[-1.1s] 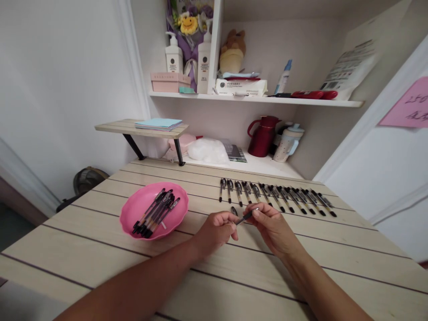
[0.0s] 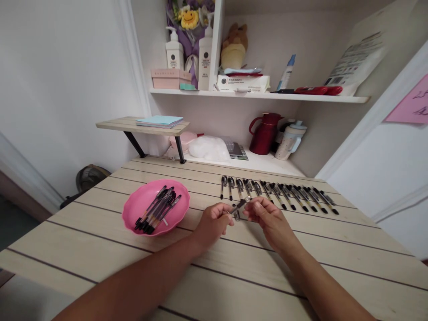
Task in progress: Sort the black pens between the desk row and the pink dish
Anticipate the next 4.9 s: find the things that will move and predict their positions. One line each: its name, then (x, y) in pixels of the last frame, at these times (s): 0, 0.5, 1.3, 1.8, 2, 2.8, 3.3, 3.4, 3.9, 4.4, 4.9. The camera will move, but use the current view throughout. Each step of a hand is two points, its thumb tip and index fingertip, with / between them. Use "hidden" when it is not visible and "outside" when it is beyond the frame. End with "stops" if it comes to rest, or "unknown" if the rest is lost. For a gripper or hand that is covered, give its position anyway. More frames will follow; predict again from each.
black gel pen: (237, 207) (234, 201) (243, 210) (245, 212) (245, 212) (245, 212) (243, 211) (243, 214) (163, 191) (159, 197) hidden
clear and black pen cap: (237, 209) (239, 209) (263, 195) (254, 204) (253, 206) (254, 206) (251, 206) (252, 209) (168, 185) hidden hidden
left hand: (233, 220)/(237, 217) (228, 215)/(231, 211) (234, 223)/(237, 219) (236, 224)/(240, 223) (237, 223)/(239, 224) (236, 224)/(238, 224) (234, 223)/(237, 222) (233, 223)/(235, 222) (159, 199)/(160, 204) (161, 205)/(156, 205) (249, 242)/(252, 231)
right hand: (254, 206)/(252, 206) (243, 213)/(240, 208) (263, 197)/(265, 191) (251, 208)/(250, 200) (250, 210)/(248, 204) (250, 211)/(247, 204) (248, 211)/(244, 202) (249, 217)/(245, 206) (283, 257)/(280, 255) (284, 256)/(282, 257) (288, 253)/(286, 257)

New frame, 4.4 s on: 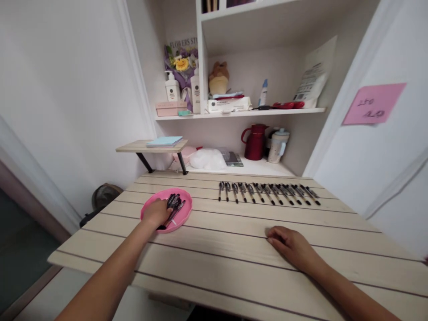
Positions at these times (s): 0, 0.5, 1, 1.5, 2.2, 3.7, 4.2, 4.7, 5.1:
black gel pen: (312, 196) (312, 196) (312, 196) (312, 194) (253, 200) (267, 199) stops
left hand: (172, 209)/(168, 209) (241, 229)/(244, 222) (274, 226)/(278, 229) (270, 228)/(276, 230) (258, 200)/(261, 207) (267, 208)/(273, 213) stops
right hand: (272, 240)/(271, 242) (274, 237)/(273, 241) (291, 222)/(291, 227) (316, 197)/(319, 202) (279, 205)/(279, 208) (277, 182)/(274, 184) (273, 187)/(271, 190) (271, 189)/(271, 193) (273, 188)/(266, 187)

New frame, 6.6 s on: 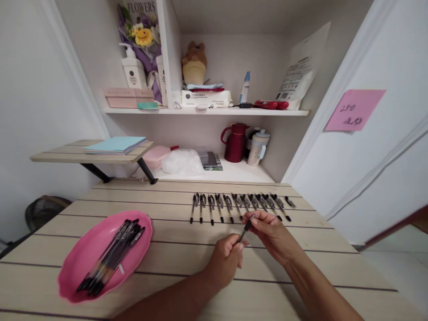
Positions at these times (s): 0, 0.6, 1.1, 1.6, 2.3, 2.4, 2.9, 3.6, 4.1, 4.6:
clear and black pen cap: (290, 202) (290, 202) (290, 202) (285, 198) (279, 194) (272, 195) (255, 205) (245, 217) stops
right hand: (251, 221)/(250, 219) (251, 220)/(250, 219) (250, 221)/(250, 221) (271, 197)/(268, 195) (276, 198)/(278, 201) (268, 200)/(267, 199) (253, 211)/(251, 207) (241, 222)/(243, 226) (240, 225)/(237, 222) (242, 223)/(239, 226)

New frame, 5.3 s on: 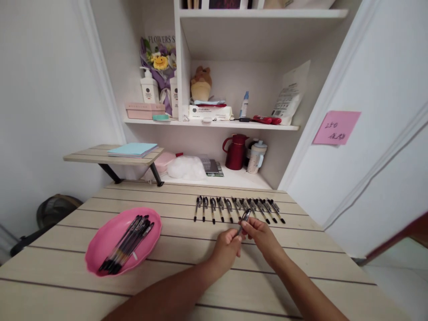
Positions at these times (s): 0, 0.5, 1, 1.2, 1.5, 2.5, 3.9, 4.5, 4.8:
black gel pen: (242, 225) (236, 223) (149, 225) (125, 231) (128, 233) hidden hidden hidden hidden
black gel pen: (278, 214) (278, 214) (278, 214) (278, 214) (278, 214) (278, 210) (237, 221) (243, 226) (244, 224)
clear and black pen cap: (246, 215) (242, 214) (158, 216) (133, 221) (133, 224) hidden hidden hidden hidden
left hand: (241, 238)/(245, 242) (233, 238)/(240, 226) (140, 234)/(143, 235) (118, 239)/(118, 242) (119, 242)/(119, 244) (243, 247)/(248, 249) (239, 228)/(240, 238) (241, 232)/(241, 244) (241, 233)/(241, 244)
right hand: (242, 222)/(244, 230) (235, 222)/(233, 228) (228, 271)/(226, 274) (229, 271)/(226, 271) (227, 271)/(225, 272) (283, 215)/(282, 218) (281, 215)/(279, 213) (256, 207)/(253, 207) (252, 212)/(249, 210)

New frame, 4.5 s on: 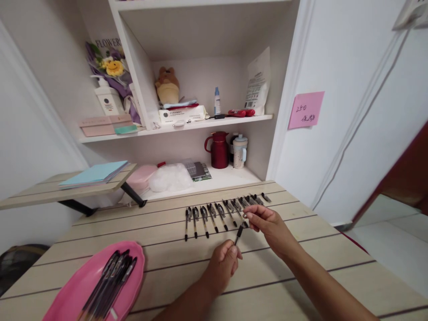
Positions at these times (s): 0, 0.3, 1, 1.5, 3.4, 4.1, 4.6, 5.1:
clear and black pen cap: (265, 197) (265, 197) (265, 197) (265, 197) hidden (252, 207) (242, 222) (237, 223)
right hand: (246, 214)/(244, 213) (243, 222)/(240, 218) (245, 224)/(243, 226) (246, 226)/(241, 224) (268, 199)/(270, 201) (250, 214)/(247, 207) (240, 230)/(236, 225) (235, 233)/(237, 236)

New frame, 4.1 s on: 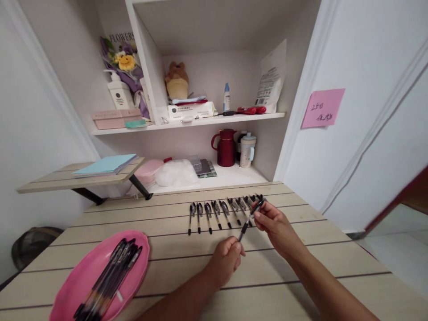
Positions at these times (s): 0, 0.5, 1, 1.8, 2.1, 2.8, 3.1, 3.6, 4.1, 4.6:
black gel pen: (243, 231) (242, 231) (239, 232) (242, 231) (241, 233) (239, 231) (219, 230) (110, 259) (101, 269) (103, 271)
clear and black pen cap: (257, 206) (246, 220) (241, 221) (246, 220) (245, 221) (242, 221) (226, 223) (115, 248) (103, 259) hidden
right hand: (255, 213)/(253, 205) (245, 228)/(241, 223) (239, 231)/(241, 234) (243, 227)/(243, 223) (241, 227)/(246, 225) (240, 231)/(244, 227) (254, 259)/(265, 266) (255, 271)/(261, 275) (255, 270)/(261, 275) (254, 265)/(259, 271)

